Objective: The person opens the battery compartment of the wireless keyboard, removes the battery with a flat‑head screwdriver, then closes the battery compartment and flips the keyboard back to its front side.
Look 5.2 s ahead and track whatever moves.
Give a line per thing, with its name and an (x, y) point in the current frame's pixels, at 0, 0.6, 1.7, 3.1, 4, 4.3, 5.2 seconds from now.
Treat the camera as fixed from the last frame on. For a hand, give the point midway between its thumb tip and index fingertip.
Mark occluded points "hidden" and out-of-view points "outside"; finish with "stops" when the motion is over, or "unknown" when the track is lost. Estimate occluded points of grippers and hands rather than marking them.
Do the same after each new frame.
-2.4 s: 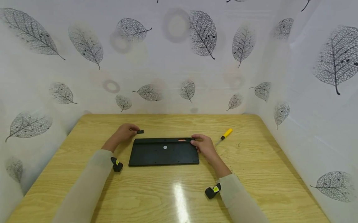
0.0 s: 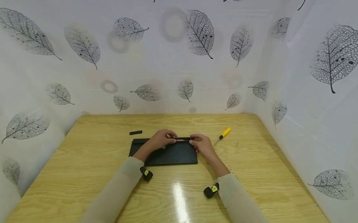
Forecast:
yellow-handled screwdriver: (223, 136) (223, 136) (223, 136) (222, 135) (222, 133) (221, 133) (216, 130)
right hand: (189, 139) (189, 138) (218, 125) (226, 134) (230, 129) (228, 128) (222, 125)

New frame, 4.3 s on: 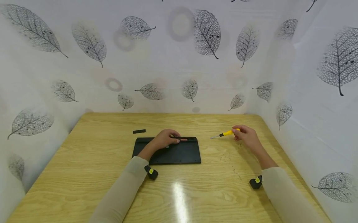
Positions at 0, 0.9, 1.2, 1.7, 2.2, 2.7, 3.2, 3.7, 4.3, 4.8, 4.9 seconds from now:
yellow-handled screwdriver: (225, 134) (221, 130) (215, 127) (205, 128) (200, 130) (197, 129) (191, 129) (198, 130) (204, 134) stops
right hand: (233, 129) (227, 126) (222, 123) (211, 121) (206, 122) (199, 121) (190, 121) (201, 121) (212, 129) stops

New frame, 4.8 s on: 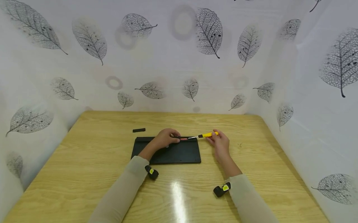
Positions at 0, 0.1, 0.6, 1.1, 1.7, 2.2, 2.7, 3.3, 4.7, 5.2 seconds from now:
yellow-handled screwdriver: (204, 136) (204, 136) (205, 135) (205, 135) (208, 134) (205, 134) (206, 138) (207, 143) (251, 144) (250, 144)
right hand: (213, 131) (213, 131) (213, 130) (214, 130) (217, 128) (212, 128) (214, 137) (211, 145) (253, 147) (253, 149)

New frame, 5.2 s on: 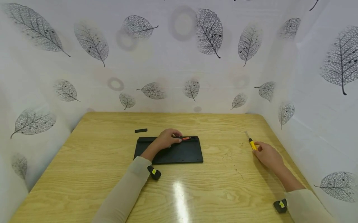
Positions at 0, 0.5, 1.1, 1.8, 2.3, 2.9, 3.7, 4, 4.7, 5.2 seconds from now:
yellow-handled screwdriver: (252, 143) (244, 145) stops
left hand: (182, 139) (182, 139) (182, 139) (182, 139) (182, 139) (182, 139) (186, 138) (189, 139) stops
right hand: (254, 148) (255, 143) (246, 142) (214, 134) (196, 135) (193, 137) stops

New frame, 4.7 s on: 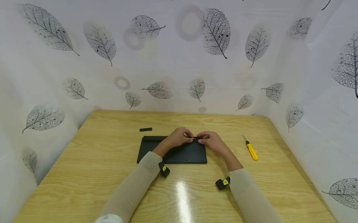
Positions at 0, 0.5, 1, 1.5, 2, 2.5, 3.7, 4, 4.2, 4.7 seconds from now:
red and black battery: (192, 138) (192, 138) (191, 131) (188, 130) (184, 129) (180, 130) stops
left hand: (194, 140) (194, 139) (193, 132) (189, 132) (184, 130) (179, 131) (177, 131) (171, 128) (165, 125) (152, 126)

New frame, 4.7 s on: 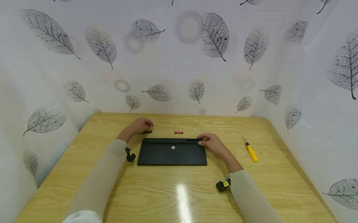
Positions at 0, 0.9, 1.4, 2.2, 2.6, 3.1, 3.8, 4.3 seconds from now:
small black battery cover: (147, 132) (147, 132) (150, 129) (174, 129) (186, 135) (194, 138) stops
left hand: (152, 128) (147, 131) (150, 128) (174, 129) (186, 134) (194, 137) stops

